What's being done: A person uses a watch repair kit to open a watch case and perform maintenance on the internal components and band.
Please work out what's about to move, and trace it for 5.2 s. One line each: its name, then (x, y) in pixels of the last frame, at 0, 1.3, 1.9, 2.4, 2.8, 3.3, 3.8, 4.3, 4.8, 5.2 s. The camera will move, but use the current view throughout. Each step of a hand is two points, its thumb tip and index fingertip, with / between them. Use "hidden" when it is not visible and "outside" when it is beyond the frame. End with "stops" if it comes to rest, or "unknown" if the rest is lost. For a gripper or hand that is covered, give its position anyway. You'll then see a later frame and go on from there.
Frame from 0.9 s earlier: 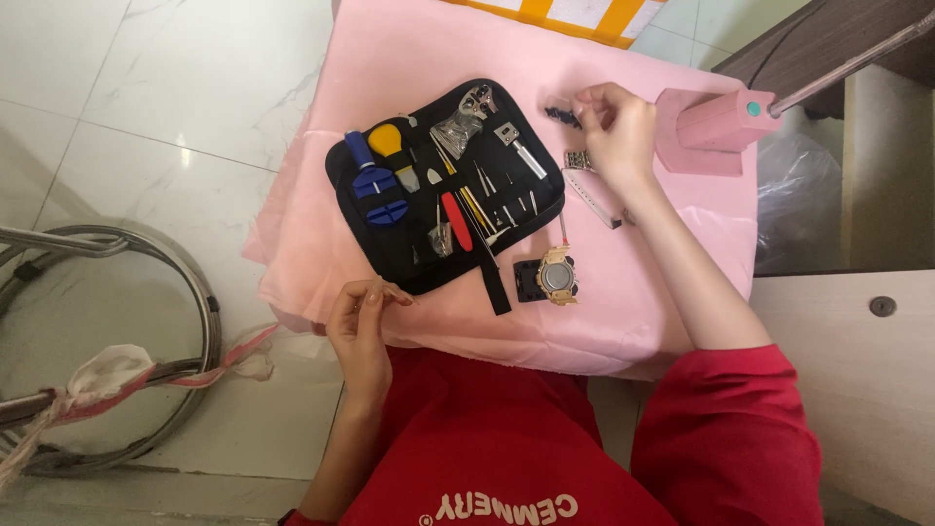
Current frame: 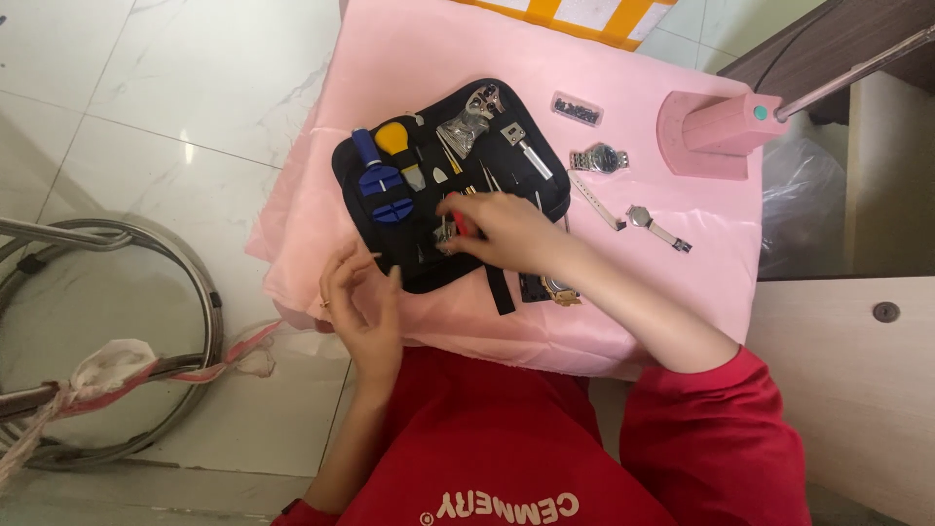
small plastic bag of pins: (446, 232) (449, 253) (465, 269) (465, 277) (422, 232) (421, 241) (425, 234) (432, 225) stops
larger zip bag of metal bits: (460, 133) (460, 133) (460, 133) (460, 133) (460, 133) (460, 133) (468, 141) (484, 229) (493, 232) (497, 223)
left hand: (394, 269)/(370, 256) (463, 260)/(444, 243) (447, 268)/(451, 272) (448, 275)/(451, 284) (403, 235)/(396, 231) (430, 231)/(399, 208) (419, 226)/(403, 204) (486, 248)/(475, 204) (484, 264)/(470, 214) (475, 257)/(457, 203)
right hand: (449, 246)/(444, 223) (473, 241)/(472, 231) (502, 265)/(510, 236) (503, 272)/(513, 246) (459, 244)/(457, 224) (486, 142)/(485, 133) (481, 139)/(461, 120) (503, 218)/(464, 210) (512, 218)/(475, 221) (516, 202)/(482, 195)

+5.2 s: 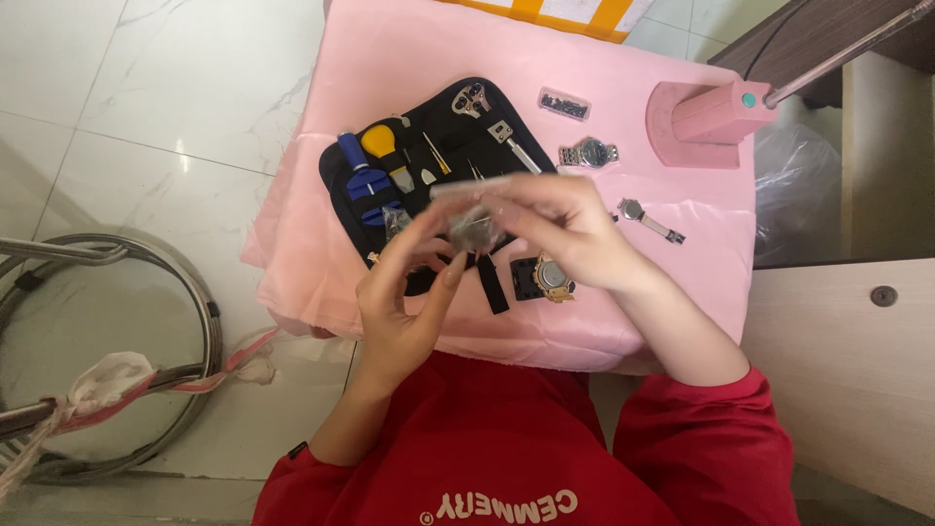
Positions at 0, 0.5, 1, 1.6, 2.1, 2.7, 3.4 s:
larger zip bag of metal bits: (472, 224) (466, 109) (454, 106) stops
left hand: (457, 258)/(436, 204) (425, 255)/(407, 218) (424, 255)/(408, 222) (409, 253)/(394, 223) (409, 254)/(396, 226) (419, 250)/(405, 228) (424, 250)/(411, 226)
right hand: (492, 201)/(458, 195) (470, 91)/(459, 86) (496, 115)/(505, 107) (482, 190)/(486, 173) (482, 223)/(486, 203) (482, 259)/(486, 241) (480, 259)/(462, 211)

